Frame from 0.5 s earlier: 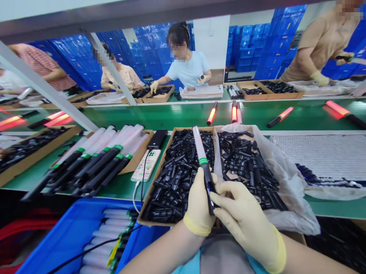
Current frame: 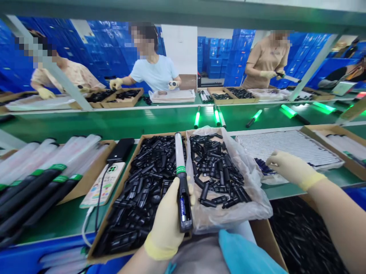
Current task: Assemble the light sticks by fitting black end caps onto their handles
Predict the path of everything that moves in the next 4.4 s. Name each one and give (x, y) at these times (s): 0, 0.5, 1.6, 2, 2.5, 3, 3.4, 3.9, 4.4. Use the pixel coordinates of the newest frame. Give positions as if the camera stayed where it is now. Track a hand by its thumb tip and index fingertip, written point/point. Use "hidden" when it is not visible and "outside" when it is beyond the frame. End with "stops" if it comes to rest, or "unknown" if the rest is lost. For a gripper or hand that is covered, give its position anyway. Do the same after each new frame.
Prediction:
light stick with black handle and green band: (181, 172) (204, 176) (192, 176) (193, 176) (188, 179) (151, 192) (78, 203) (115, 199) (92, 195)
small blue battery: (183, 207) (199, 216) (180, 212) (181, 213) hidden hidden hidden hidden hidden
small blue battery: hidden hidden hidden hidden (198, 203) (147, 242) (89, 242) (120, 242) (103, 235)
left hand: (182, 178)/(191, 181) (202, 179)/(208, 191) (191, 181)/(193, 192) (193, 181)/(195, 195) (190, 181)/(197, 177) (150, 199)/(162, 191) (75, 210)/(96, 216) (109, 205)/(126, 212) (92, 202)/(112, 213)
right hand: (268, 164)/(268, 168) (264, 166)/(256, 165) (267, 164)/(267, 167) (260, 164)/(261, 167) (197, 208)/(196, 204) (152, 248)/(149, 226) (147, 200)/(143, 203) (146, 197)/(145, 186) (194, 179)/(192, 175)

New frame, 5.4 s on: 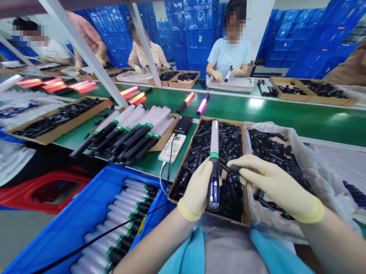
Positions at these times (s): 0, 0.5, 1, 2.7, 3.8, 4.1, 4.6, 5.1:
light stick with black handle and green band: (214, 158) (230, 160) (226, 147) hidden hidden hidden hidden hidden
light stick with black handle and green band: hidden hidden hidden (235, 135) (276, 158) (274, 159) (271, 159) (279, 164)
small blue battery: hidden hidden hidden hidden (286, 194) (279, 190) hidden hidden
black plastic battery cover: (236, 169) (233, 178) (231, 188) hidden hidden hidden hidden hidden
left hand: (214, 160)/(221, 167) (227, 166)/(233, 162) (241, 164)/(240, 160) (227, 145)/(226, 151) (276, 171)/(276, 171) unknown
right hand: (238, 172)/(228, 168) (227, 197)/(224, 205) (231, 191)/(232, 189) (349, 181)/(351, 181) (295, 201)/(291, 201) (290, 212)/(274, 201) (360, 180)/(362, 185) outside

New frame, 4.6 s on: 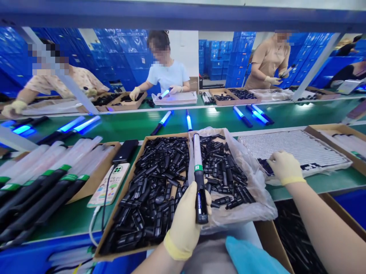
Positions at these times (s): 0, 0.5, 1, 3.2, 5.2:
light stick with black handle and green band: (198, 170) (205, 171) (211, 174) (193, 180) (137, 176)
small blue battery: hidden (267, 157) (212, 208) hidden hidden
small blue battery: hidden hidden hidden (196, 220) (147, 207)
left hand: (199, 180)/(206, 185) (205, 183)/(213, 192) (213, 186)/(213, 187) (197, 194)/(192, 194) (135, 192)/(151, 184)
right hand: (270, 158)/(272, 161) (268, 153)/(270, 156) (220, 207)/(214, 197) (199, 209)/(199, 216) (215, 178)/(212, 173)

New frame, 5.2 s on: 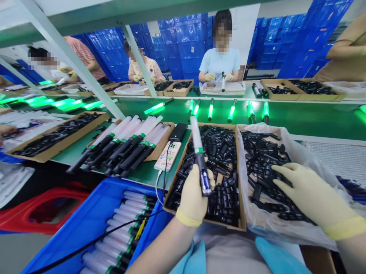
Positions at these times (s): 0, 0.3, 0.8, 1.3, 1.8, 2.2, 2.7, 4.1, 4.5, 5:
light stick with black handle and green band: (199, 151) (193, 149) (180, 146) (177, 155) (207, 156) (183, 152) (182, 154) (196, 155) (204, 154) (211, 158)
small blue battery: (206, 180) (201, 178) (189, 174) (186, 186) (211, 188) (192, 181) (191, 185) (201, 189) (206, 187) (212, 193)
black plastic battery cover: hidden hidden hidden (199, 156) (219, 181) hidden hidden hidden hidden hidden
black plastic battery cover: hidden hidden hidden hidden hidden hidden hidden hidden (221, 184) (229, 180)
left hand: (198, 164)/(208, 161) (193, 161)/(201, 155) (180, 158)/(189, 152) (177, 168)/(187, 163) (202, 167)/(218, 176) (183, 164)/(191, 163) (183, 165)/(192, 163) (190, 168)/(205, 166) (199, 167)/(213, 175) (202, 170)/(218, 177)
right hand: (273, 175)/(267, 169) (219, 170)/(221, 170) (271, 169)/(274, 168) (208, 162)/(204, 159) (219, 174)/(216, 170) (263, 161)/(261, 157) (219, 178)/(215, 179) (222, 169)/(221, 171) (222, 182)/(217, 174) (232, 180)/(220, 173)

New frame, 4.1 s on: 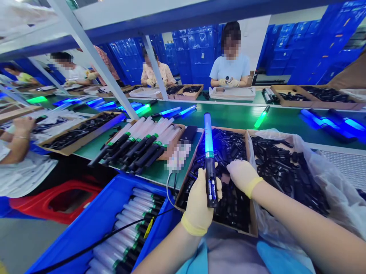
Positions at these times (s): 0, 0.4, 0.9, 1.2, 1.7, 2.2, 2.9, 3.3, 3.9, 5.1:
light stick with black handle and green band: (209, 156) (217, 155) (224, 159) (208, 152) (205, 155) (198, 149) (204, 151) (203, 155) (220, 155) (220, 152)
small blue battery: (213, 189) (219, 187) (225, 194) (212, 185) (209, 187) (204, 181) (209, 182) (209, 188) hidden hidden
black plastic battery cover: hidden (234, 185) (243, 182) hidden hidden hidden hidden hidden hidden hidden
black plastic battery cover: hidden hidden hidden hidden hidden hidden hidden hidden (224, 182) (225, 190)
left hand: (204, 168)/(217, 167) (212, 167)/(225, 176) (216, 171)/(231, 179) (207, 164)/(216, 168) (202, 166)/(213, 166) (197, 161)/(206, 157) (203, 162)/(213, 160) (201, 166)/(211, 164) (213, 165)/(227, 168) (226, 168)/(231, 164)
right hand: (232, 171)/(231, 173) (235, 183)/(230, 175) (246, 181)/(234, 174) (280, 172)/(275, 174) (229, 171)/(224, 166) (240, 163)/(240, 162) (274, 167)/(270, 161) (236, 154)/(232, 153) (225, 180)/(224, 172) (231, 187)/(234, 176)

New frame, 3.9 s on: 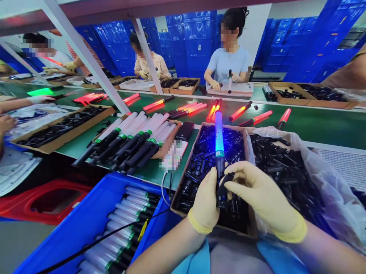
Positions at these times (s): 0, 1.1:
black plastic battery cover: (225, 185) (226, 193)
left hand: (213, 166)/(227, 169) (228, 170)/(231, 165)
right hand: (226, 184)/(225, 174) (232, 190)/(234, 177)

